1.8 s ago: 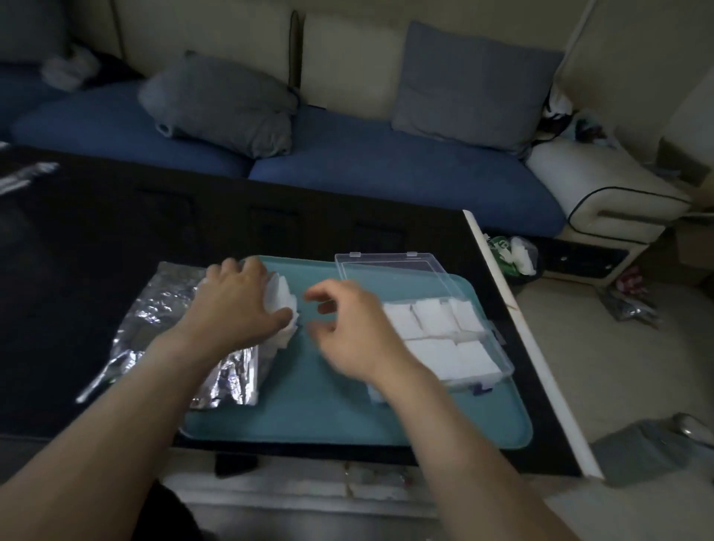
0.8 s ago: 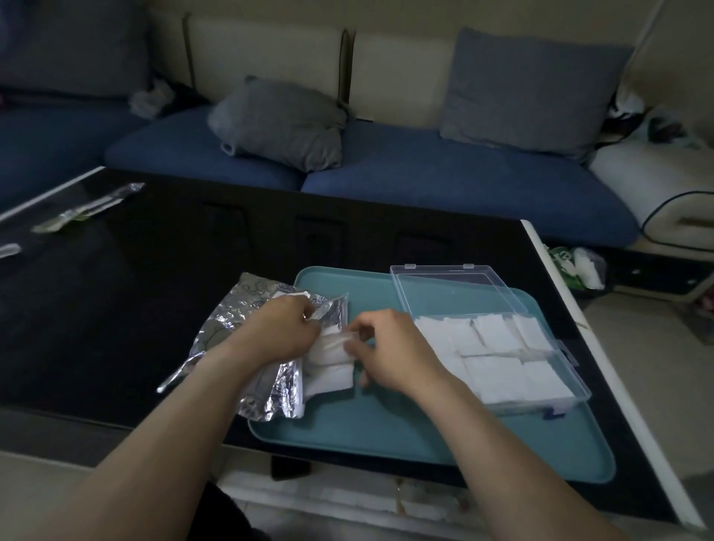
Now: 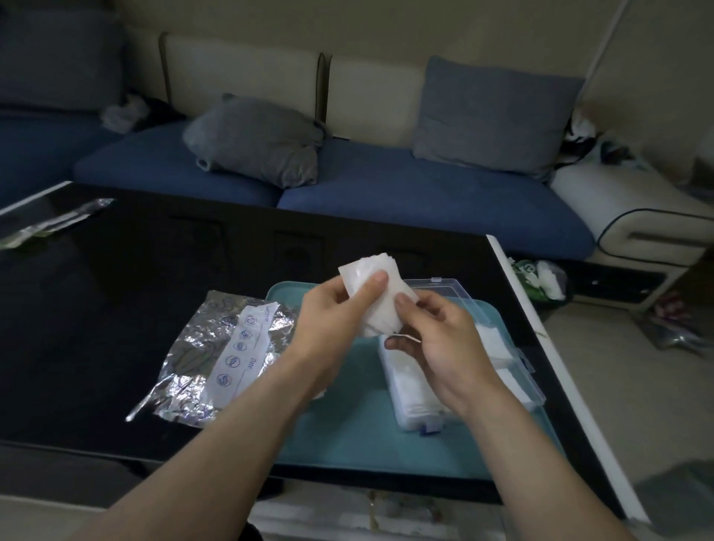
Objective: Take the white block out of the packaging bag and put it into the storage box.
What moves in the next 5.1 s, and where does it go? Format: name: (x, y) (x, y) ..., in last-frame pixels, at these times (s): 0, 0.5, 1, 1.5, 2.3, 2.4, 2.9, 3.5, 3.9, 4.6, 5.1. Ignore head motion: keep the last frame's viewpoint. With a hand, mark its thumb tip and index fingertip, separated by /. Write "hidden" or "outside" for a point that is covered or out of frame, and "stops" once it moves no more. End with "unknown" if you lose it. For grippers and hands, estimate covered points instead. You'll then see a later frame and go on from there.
thick stack of white pads: (377, 292) (414, 352) (419, 336) (414, 323) (413, 310) (412, 310) (407, 317) (417, 327) (426, 322) (426, 321) (421, 332)
left hand: (382, 278)/(384, 284) (436, 323)/(464, 335) (436, 332)/(429, 325) (421, 314)/(421, 313) (425, 311)/(423, 303) (429, 313)/(423, 303) (418, 306)/(414, 313) (427, 333)/(422, 324) (415, 330)/(423, 325) (428, 333)/(428, 325) (423, 316)/(440, 323)
right hand: (396, 295)/(389, 295) (408, 370)/(416, 312) (442, 339)/(449, 330) (439, 330)/(446, 325) (449, 302)/(454, 312) (449, 301)/(448, 313) (427, 325)/(433, 324) (444, 329)/(439, 314) (467, 303)/(465, 306) (457, 318)/(448, 311) (435, 324)/(439, 316)

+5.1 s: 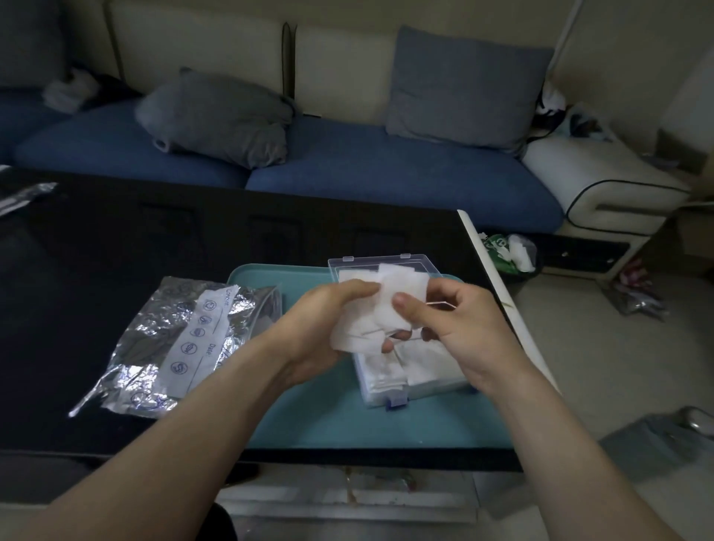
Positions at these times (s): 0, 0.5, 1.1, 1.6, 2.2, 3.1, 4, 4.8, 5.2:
thick stack of white pads: (380, 307) (382, 310) (403, 297) (394, 329) (414, 294) (372, 319) (364, 347) (355, 325) (346, 325)
left hand: (380, 291)/(399, 297) (381, 331)/(400, 319) (386, 316)/(399, 315) (383, 312)/(394, 343) (358, 292)/(374, 309) (395, 319)/(395, 310) (397, 348)/(409, 337) (385, 314)/(392, 324) (365, 307)/(373, 314)
right hand: (393, 298)/(398, 290) (389, 311)/(398, 293) (428, 283)/(432, 273) (391, 339)/(389, 318) (425, 302)/(421, 283) (366, 376)/(385, 260) (354, 384)/(354, 272) (373, 336)/(393, 301) (343, 361)/(358, 305)

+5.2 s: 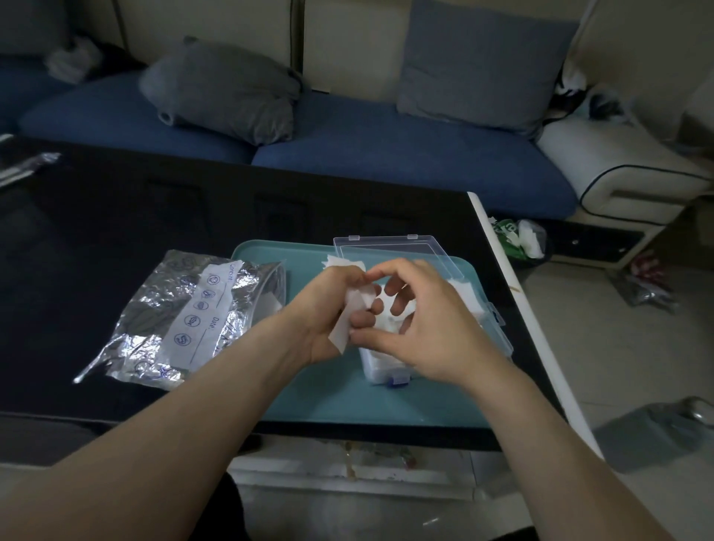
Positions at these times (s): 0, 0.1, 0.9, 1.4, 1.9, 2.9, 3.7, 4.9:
thick stack of white pads: (350, 301) (351, 299) (372, 338) (393, 302) (381, 318) (400, 299) (370, 329) (373, 308)
left hand: (370, 284)/(378, 291) (371, 282)/(381, 289) (411, 300)/(412, 352) (425, 298)/(432, 296) (415, 307)/(428, 306) (391, 259)/(427, 325) (374, 255)/(418, 358) (406, 286)/(419, 297)
right hand: (347, 337)/(364, 281) (348, 329)/(364, 282) (382, 356)/(398, 311) (356, 341)/(382, 292) (353, 355)/(362, 270) (427, 304)/(425, 279) (376, 331)/(367, 302) (401, 299)/(386, 259)

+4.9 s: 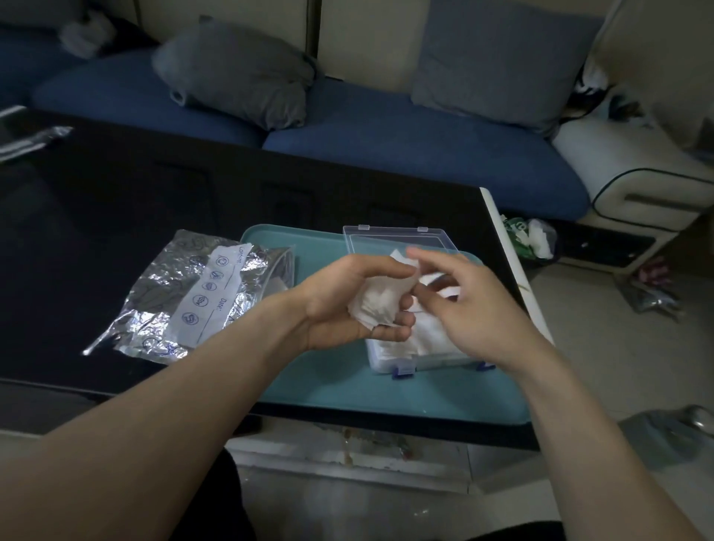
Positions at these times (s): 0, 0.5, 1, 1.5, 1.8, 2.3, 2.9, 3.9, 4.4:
thick stack of white pads: (383, 297) (378, 314) (382, 315) (374, 319) (380, 302) (382, 312) (382, 281) (452, 334) (449, 333)
left hand: (418, 276)/(431, 288) (415, 287)/(421, 281) (416, 304)/(421, 291) (405, 296)/(415, 288) (417, 311)/(421, 294) (419, 300)/(422, 290) (381, 219)/(401, 244) (445, 350)/(446, 334) (443, 352)/(445, 333)
right hand: (411, 290)/(398, 249) (359, 360)/(368, 265) (358, 358)/(365, 269) (354, 345)/(357, 240) (357, 334)/(372, 235) (356, 341)/(362, 255) (397, 278)/(398, 276) (490, 325)/(496, 321) (477, 341)/(473, 325)

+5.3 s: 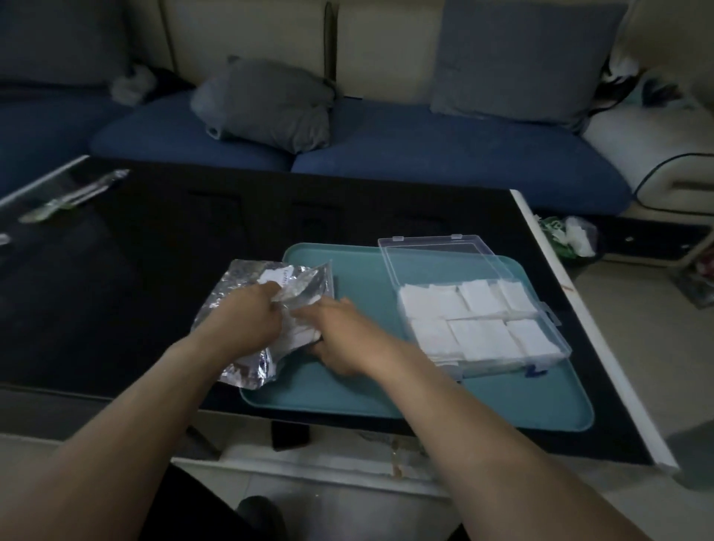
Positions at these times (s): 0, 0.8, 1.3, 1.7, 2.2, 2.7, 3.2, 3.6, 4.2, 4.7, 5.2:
silver packaging bag: (259, 318) (255, 323) (250, 331) (252, 319) stops
small stack of white pads: (297, 332) (292, 345) (349, 296) (399, 303) (447, 300) (478, 296) (483, 318) (493, 344) (442, 333) (451, 264) (395, 228)
left hand: (274, 303)/(275, 303) (281, 310)/(281, 316) (323, 259)/(319, 258) (400, 292)/(408, 288) (418, 295)/(425, 298) (426, 314)/(425, 293) (438, 290)/(432, 310) (462, 332)/(470, 328) (432, 307)/(446, 310) (438, 293)/(453, 286) (404, 256)/(420, 254)
right hand: (310, 343)/(290, 312) (310, 346)/(289, 317) (359, 305)/(360, 301) (393, 336)/(376, 324) (445, 298)/(441, 305) (480, 292)/(488, 304) (471, 316)/(486, 322) (478, 311)/(475, 316) (481, 323)/(482, 303) (503, 250)/(504, 247) (433, 256)/(412, 270)

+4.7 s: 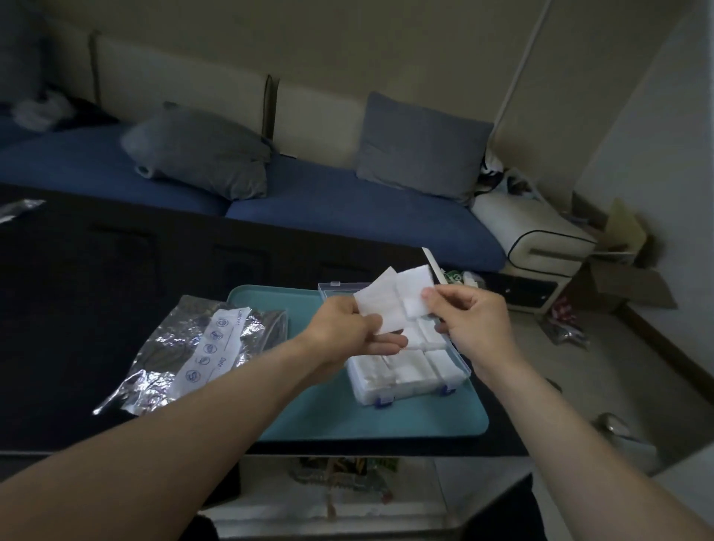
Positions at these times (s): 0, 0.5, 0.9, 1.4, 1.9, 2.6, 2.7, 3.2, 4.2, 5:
small stack of white pads: (395, 297) (359, 277) (363, 275) (367, 286) (349, 291) (357, 317) (354, 322) (340, 344) (357, 345) (401, 362)
left hand: (377, 325)/(388, 320) (351, 295)/(365, 294) (348, 292)/(367, 290) (348, 281)/(355, 309) (363, 297)/(374, 305) (342, 298)/(368, 318) (350, 297)/(382, 323) (372, 334)/(375, 329) (367, 379)/(367, 355) (379, 384)/(389, 363)
right hand: (423, 292)/(423, 290) (372, 296)/(355, 308) (362, 287)/(347, 292) (370, 289)/(366, 293) (362, 291)/(355, 315) (374, 317)/(380, 304) (362, 325)/(372, 311) (333, 368)/(331, 317) (367, 378)/(346, 338) (398, 354)/(401, 342)

